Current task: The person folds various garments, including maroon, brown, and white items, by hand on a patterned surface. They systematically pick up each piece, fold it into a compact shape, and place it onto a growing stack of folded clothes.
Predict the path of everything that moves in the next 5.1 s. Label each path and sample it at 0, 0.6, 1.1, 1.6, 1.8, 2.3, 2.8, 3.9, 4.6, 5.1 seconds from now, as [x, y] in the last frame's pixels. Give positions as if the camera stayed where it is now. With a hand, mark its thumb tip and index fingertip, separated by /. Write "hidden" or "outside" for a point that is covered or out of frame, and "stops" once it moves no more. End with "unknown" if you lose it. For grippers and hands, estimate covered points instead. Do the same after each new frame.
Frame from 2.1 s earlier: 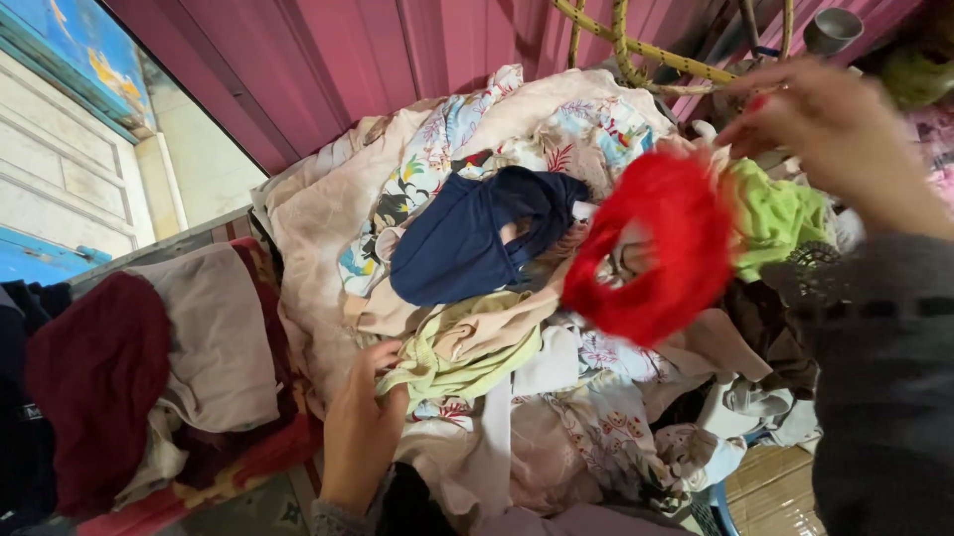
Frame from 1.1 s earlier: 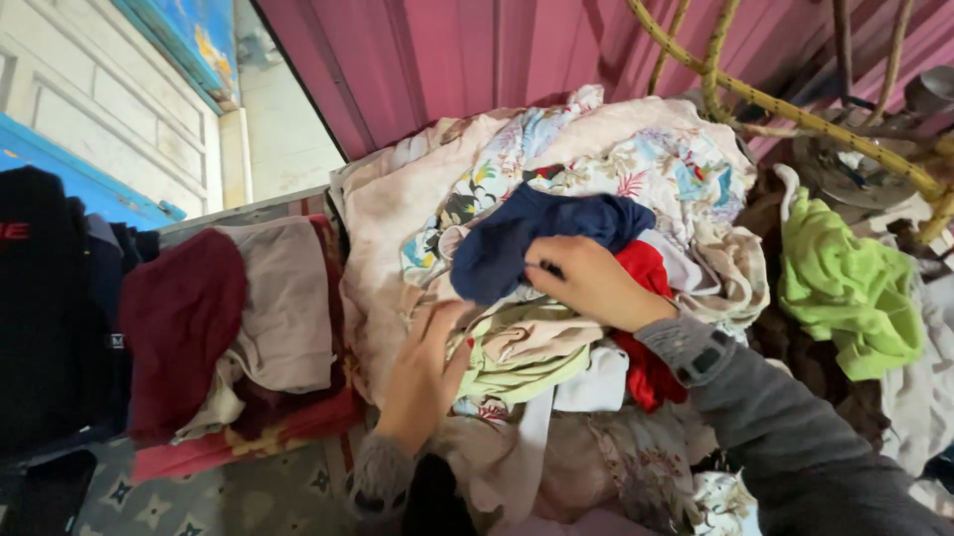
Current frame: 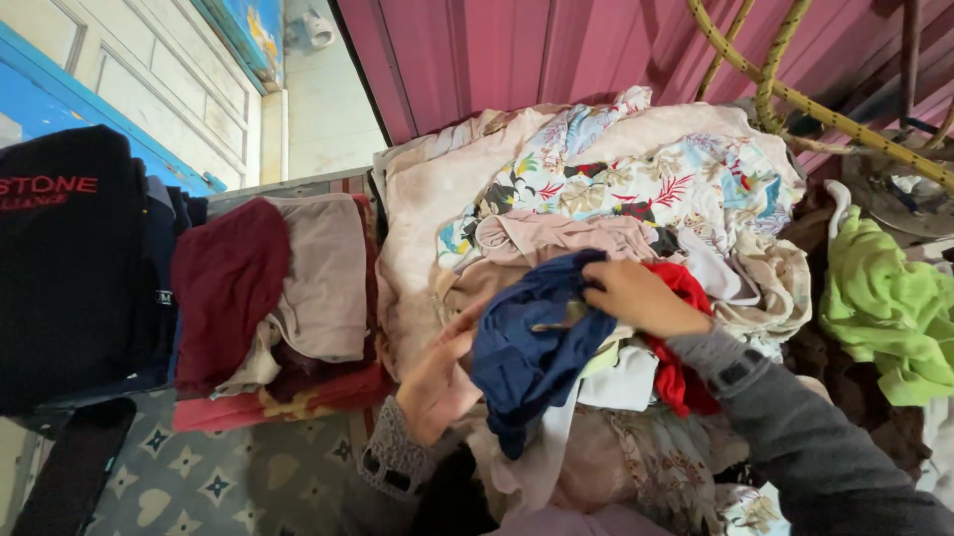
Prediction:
navy blue underwear: [534, 342] [489, 378] [573, 426] [448, 434] [490, 417] [481, 359] [500, 138] [556, 271] [524, 196] [572, 334]
left hand: [482, 330]/[488, 297] [415, 339]/[414, 299] [519, 374]/[511, 344] [399, 422]/[386, 403] [439, 472]/[412, 448] [422, 447]/[406, 441] [360, 206]/[376, 188] [454, 226]/[475, 215] [398, 273]/[375, 224] [476, 410]/[474, 377]
right hand: [583, 296]/[589, 291] [570, 332]/[533, 316] [622, 368]/[611, 367] [622, 390]/[603, 381] [641, 379]/[631, 382] [606, 274]/[601, 266] [658, 94]/[655, 99] [600, 212]/[600, 234] [642, 111]/[622, 121] [683, 347]/[666, 314]

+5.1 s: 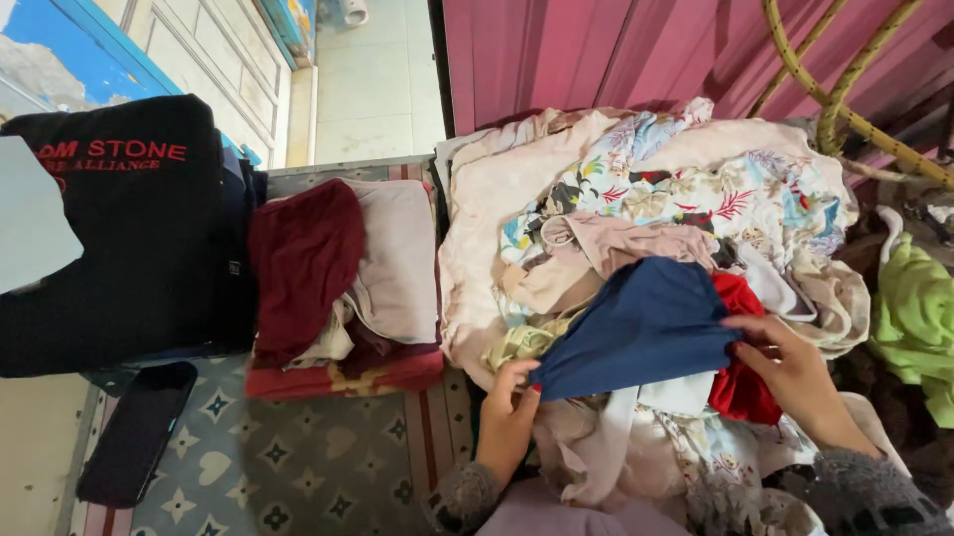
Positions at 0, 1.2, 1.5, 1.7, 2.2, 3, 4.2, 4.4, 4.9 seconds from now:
navy blue underwear: [644, 331] [648, 372] [587, 477] [611, 481] [599, 368] [514, 304] stops
maroon underwear: [306, 265] [306, 265] [306, 265] [306, 265] [306, 265] [335, 267] [273, 196] [309, 257] [332, 268]
left hand: [535, 395]/[535, 362] [552, 444]/[524, 363] [591, 453]/[571, 387] [570, 453]/[568, 426] [526, 428]/[530, 408] [275, 236]/[247, 208] [203, 209]/[203, 194] [234, 225]/[240, 200] [292, 226]/[279, 197]
right hand: [742, 354]/[728, 320] [686, 322]/[669, 285] [631, 415]/[591, 367] [685, 403]/[640, 356] [633, 289]/[614, 278] [448, 274]/[436, 262] [242, 223]/[210, 194] [281, 319]/[276, 315] [259, 340]/[262, 335]

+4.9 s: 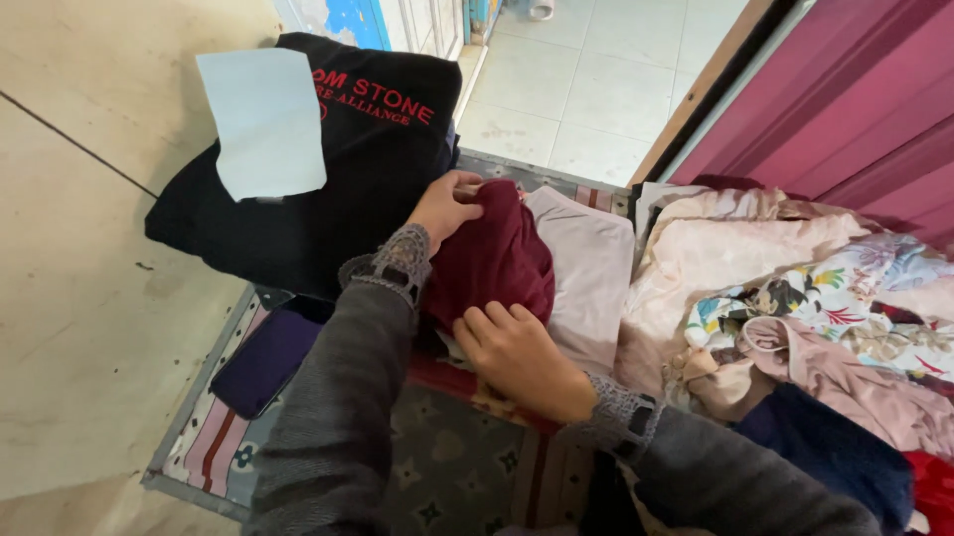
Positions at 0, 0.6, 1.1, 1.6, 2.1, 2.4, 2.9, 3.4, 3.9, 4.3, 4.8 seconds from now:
navy blue underwear: [827, 454] [827, 454] [827, 454] [844, 489] [828, 488] [832, 415] [572, 298] [553, 297] [568, 279] [567, 290] [564, 286]
maroon underwear: [495, 261] [482, 284] [489, 278] [472, 272] stops
left hand: [483, 211]/[481, 178] [447, 313]/[457, 288] [505, 384]/[495, 332] [702, 488]/[689, 458] [673, 491]/[669, 473] [633, 469]/[632, 455] [536, 425]/[542, 400] [522, 387]/[488, 355] [546, 391]/[538, 354] [556, 399]/[550, 354] [507, 374]/[508, 344]
right hand: [464, 331]/[465, 326] [478, 267]/[467, 225] [608, 276]/[592, 215] [863, 406]/[849, 384] [835, 416]/[825, 400] [891, 351]/[872, 335] [620, 228]/[607, 225] [583, 229]/[583, 219] [599, 198]/[581, 163] [578, 208]/[556, 196] [576, 199]/[561, 165]

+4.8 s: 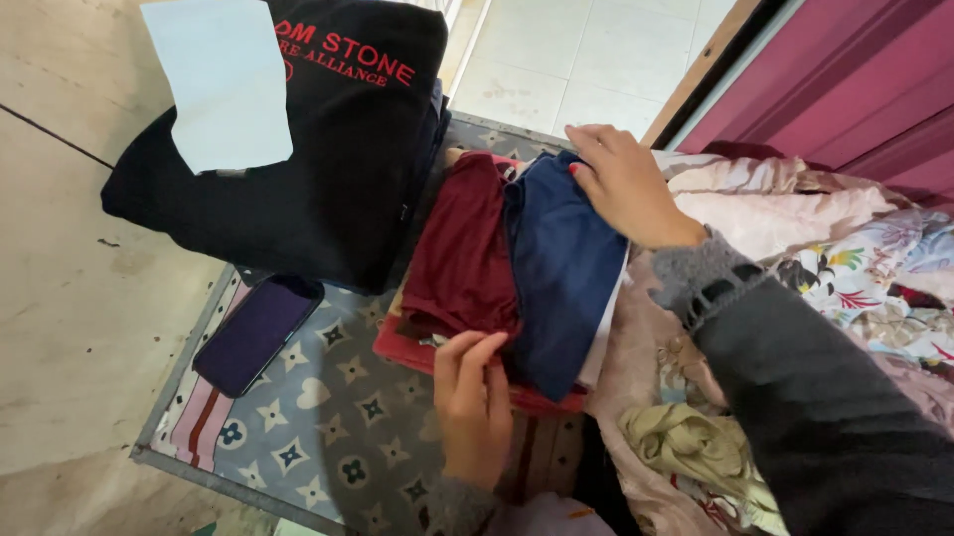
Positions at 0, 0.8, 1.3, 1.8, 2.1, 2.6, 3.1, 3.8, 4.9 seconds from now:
navy blue underwear: [563, 271] [587, 259] [591, 244] [587, 251] [586, 253] [598, 237] [641, 260] [606, 253] [666, 260]
left hand: [501, 365]/[502, 332] [579, 381]/[595, 357] [588, 378]/[597, 344] [568, 196]/[546, 164] [534, 200]/[523, 165] [519, 194]/[525, 159] [593, 238]/[602, 181] [588, 376]/[590, 344] [648, 456]/[648, 401]
right hand: [578, 172]/[563, 134] [625, 195]/[628, 186] [578, 159]/[587, 161] [583, 171]/[587, 165] [573, 167]/[583, 166] [588, 364]/[586, 346] [566, 364]/[569, 359] [620, 189]/[626, 178] [837, 244]/[821, 223]

